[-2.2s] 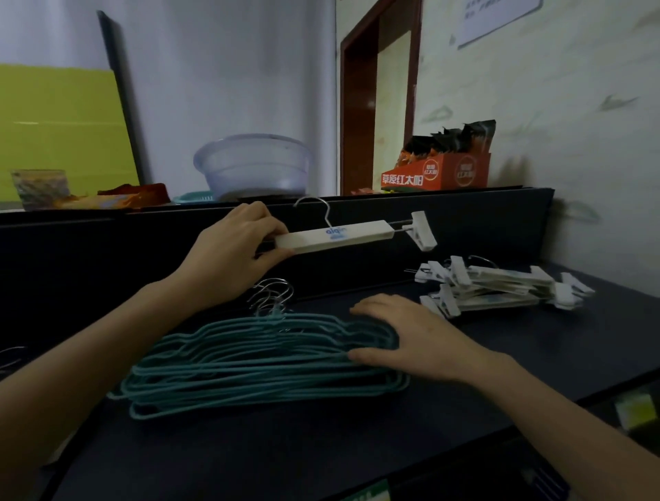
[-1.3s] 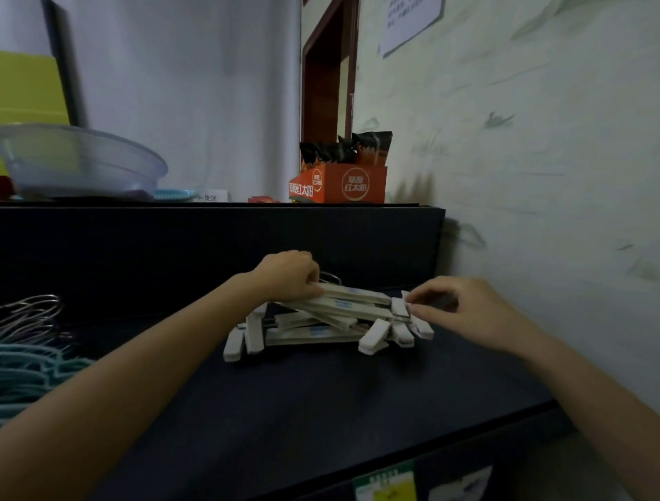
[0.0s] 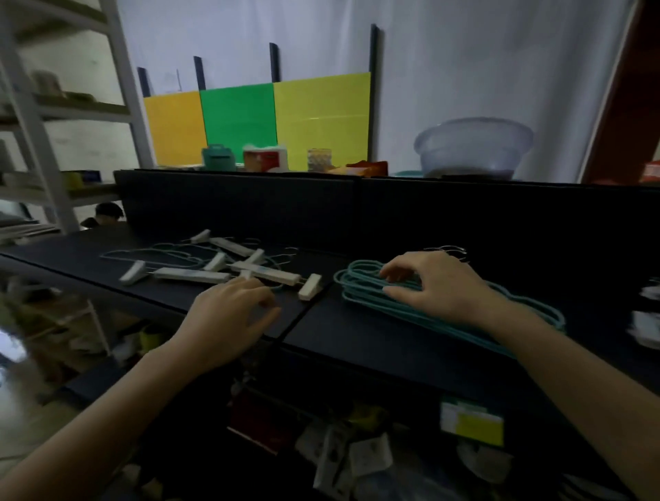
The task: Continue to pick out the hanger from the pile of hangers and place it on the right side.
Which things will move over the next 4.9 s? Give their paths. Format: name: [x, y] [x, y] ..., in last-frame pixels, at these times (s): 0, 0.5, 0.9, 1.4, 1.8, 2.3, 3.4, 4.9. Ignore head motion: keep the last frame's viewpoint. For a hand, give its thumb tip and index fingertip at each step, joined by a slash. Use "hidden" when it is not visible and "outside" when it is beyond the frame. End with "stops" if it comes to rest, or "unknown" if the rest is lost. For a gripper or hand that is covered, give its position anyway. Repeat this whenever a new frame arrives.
white clip hanger: [265, 273] [265, 273] [260, 273] [258, 263] [261, 233] [259, 245] outside outside
white clip hanger: [191, 275] [191, 275] [191, 275] [194, 279] [190, 276] [205, 274] [484, 319] outside
left hand: [287, 300]/[284, 295] [183, 295]/[185, 295] [175, 269]/[180, 268] [162, 269]/[191, 268] [147, 266]/[188, 268] [178, 272]/[193, 256] [464, 324]/[474, 295] outside
right hand: [378, 286]/[375, 272] [273, 276]/[278, 267] [251, 276]/[275, 270] [260, 267]/[269, 264] [262, 241]/[272, 234] [259, 254]/[271, 249] outside outside

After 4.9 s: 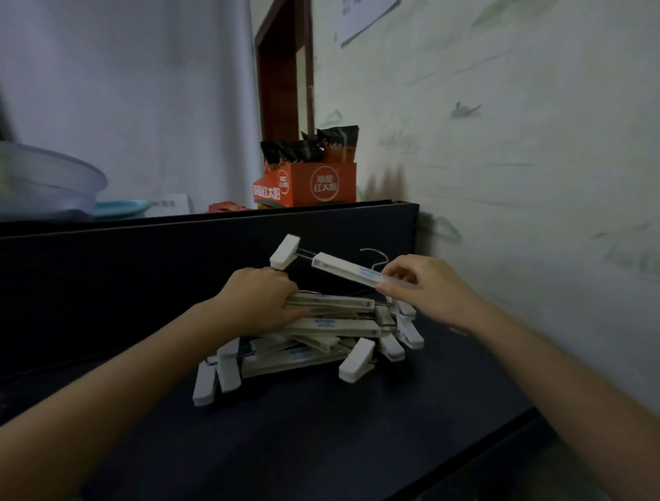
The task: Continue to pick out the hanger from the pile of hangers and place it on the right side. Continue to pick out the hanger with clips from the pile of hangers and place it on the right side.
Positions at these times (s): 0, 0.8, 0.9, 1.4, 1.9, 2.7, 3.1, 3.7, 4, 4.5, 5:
white clip hanger: [363, 275] [295, 297] [296, 297] stops
white clip hanger: [315, 302] [312, 325] [312, 325] hidden hidden hidden hidden hidden hidden hidden hidden
left hand: [313, 303]/[297, 293] [178, 321]/[173, 321] [155, 338]/[149, 341] outside unknown
right hand: [374, 283]/[376, 278] [309, 311]/[300, 285] [304, 304]/[296, 273] [39, 429]/[30, 395] unknown

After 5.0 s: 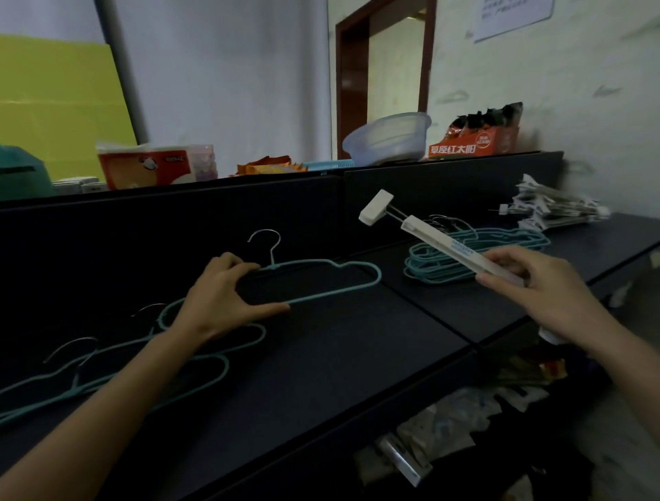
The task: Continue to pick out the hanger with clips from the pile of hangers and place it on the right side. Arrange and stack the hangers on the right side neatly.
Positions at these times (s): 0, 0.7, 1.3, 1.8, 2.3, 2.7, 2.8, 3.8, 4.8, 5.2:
white clip hanger: [462, 251] [643, 217] [636, 207] [613, 185] [605, 175] [566, 180] [562, 184] [620, 178] hidden hidden
teal hanger: [274, 286] [463, 257] [472, 242] hidden hidden hidden hidden hidden hidden hidden
left hand: [286, 307]/[260, 262] [520, 265]/[446, 235] [517, 244]/[460, 227] [534, 192]/[518, 194] [542, 174]/[529, 176] [531, 171]/[518, 173] [530, 173]/[518, 175] [548, 204]/[533, 207] [473, 395]/[442, 402] [267, 450]/[240, 449]
right hand: [475, 274]/[474, 259] [658, 237]/[657, 226] [653, 224]/[649, 215] [627, 197]/[620, 186] [621, 184]/[615, 179] [575, 186]/[565, 181] [569, 190]/[559, 186] [569, 186]/[551, 181] [459, 314]/[432, 310] [294, 337]/[270, 326]

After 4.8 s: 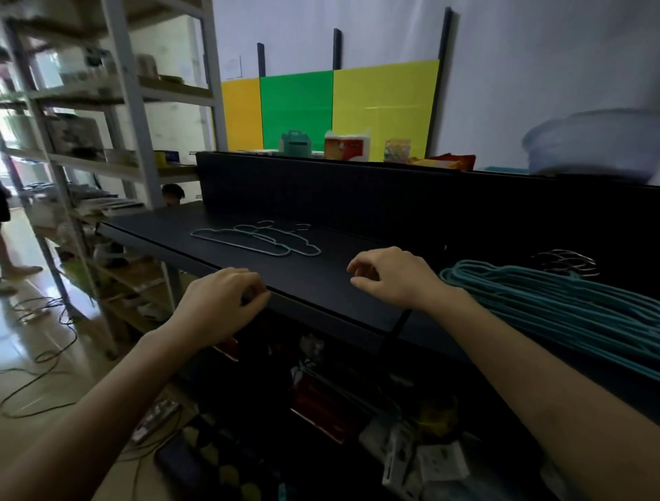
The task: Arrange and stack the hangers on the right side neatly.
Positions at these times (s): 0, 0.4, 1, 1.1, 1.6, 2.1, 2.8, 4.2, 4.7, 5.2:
teal hanger: [240, 241] [240, 241] [246, 245] [249, 246] [246, 247] [221, 243] [231, 245] [527, 298] [561, 291] hidden
teal hanger: [278, 239] [278, 239] [282, 241] [283, 241] [283, 241] [282, 240] [294, 228] outside outside [593, 280]
left hand: [274, 286]/[271, 285] [236, 263]/[236, 262] [224, 237]/[232, 221] [224, 236]/[237, 223] [206, 236]/[234, 226] [181, 231]/[210, 222] [186, 233]/[218, 225] [500, 306]/[501, 273] [559, 298]/[555, 264] [488, 222]/[496, 230]
right hand: [349, 276]/[345, 268] [292, 246]/[295, 238] [284, 243]/[298, 228] [284, 243]/[299, 228] [273, 240]/[297, 229] [261, 238]/[290, 228] [268, 227]/[303, 215] outside outside [614, 292]/[617, 258]

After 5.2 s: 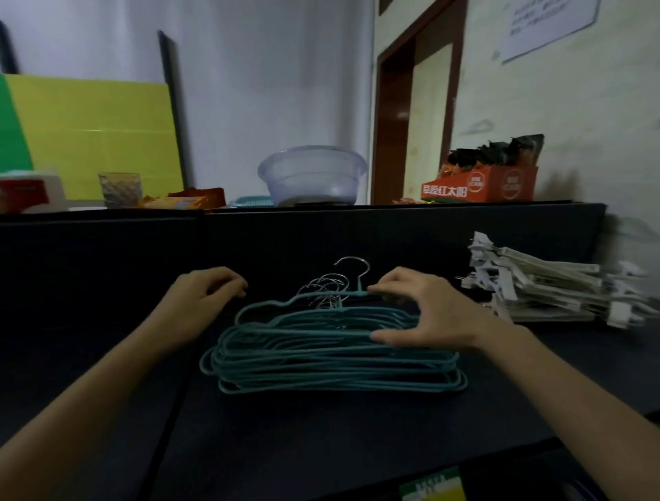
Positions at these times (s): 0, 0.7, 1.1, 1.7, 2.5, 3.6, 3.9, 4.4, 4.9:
left hand: [242, 279]/[253, 286] [217, 308]/[249, 324] [214, 301]/[258, 319] [220, 296]/[264, 320] [220, 294]/[261, 315] [265, 395]/[273, 331] [268, 394]/[273, 335] [269, 393]/[275, 330] [270, 381]/[279, 332]
right hand: [371, 333]/[360, 286] [452, 299]/[424, 314] [450, 309]/[417, 312] [473, 306]/[430, 321] [463, 305]/[423, 329] [436, 394]/[429, 313] [437, 387]/[427, 318] [445, 370]/[428, 309] [453, 371]/[428, 319]

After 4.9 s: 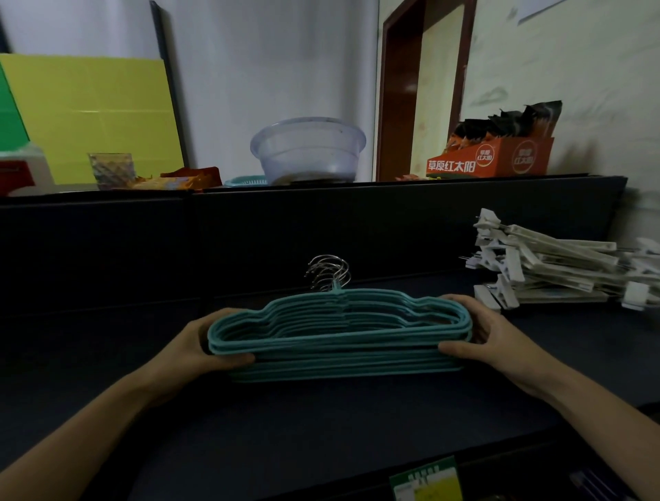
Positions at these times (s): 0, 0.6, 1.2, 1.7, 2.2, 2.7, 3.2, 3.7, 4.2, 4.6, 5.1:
stack of teal hangers: [339, 336] [339, 335] [340, 337] [342, 335] [340, 338] [340, 337] [339, 337] [340, 338] [338, 343] [327, 349] [329, 349]
left hand: [255, 369]/[268, 317] [256, 376]/[265, 317] [249, 372]/[264, 310] [257, 375]/[264, 306] [255, 358]/[263, 310] [224, 300]/[262, 314] [208, 288]/[260, 308] [214, 304]/[254, 309] [213, 313]/[249, 323] [235, 327]/[248, 339] [236, 349]/[238, 332]
right hand: [451, 360]/[428, 304] [443, 357]/[424, 302] [448, 350]/[427, 298] [440, 360]/[427, 295] [437, 347]/[423, 305] [466, 290]/[426, 303] [476, 273]/[425, 289] [480, 282]/[435, 296] [470, 287]/[420, 310] [423, 294]/[402, 314] [430, 331]/[430, 320]

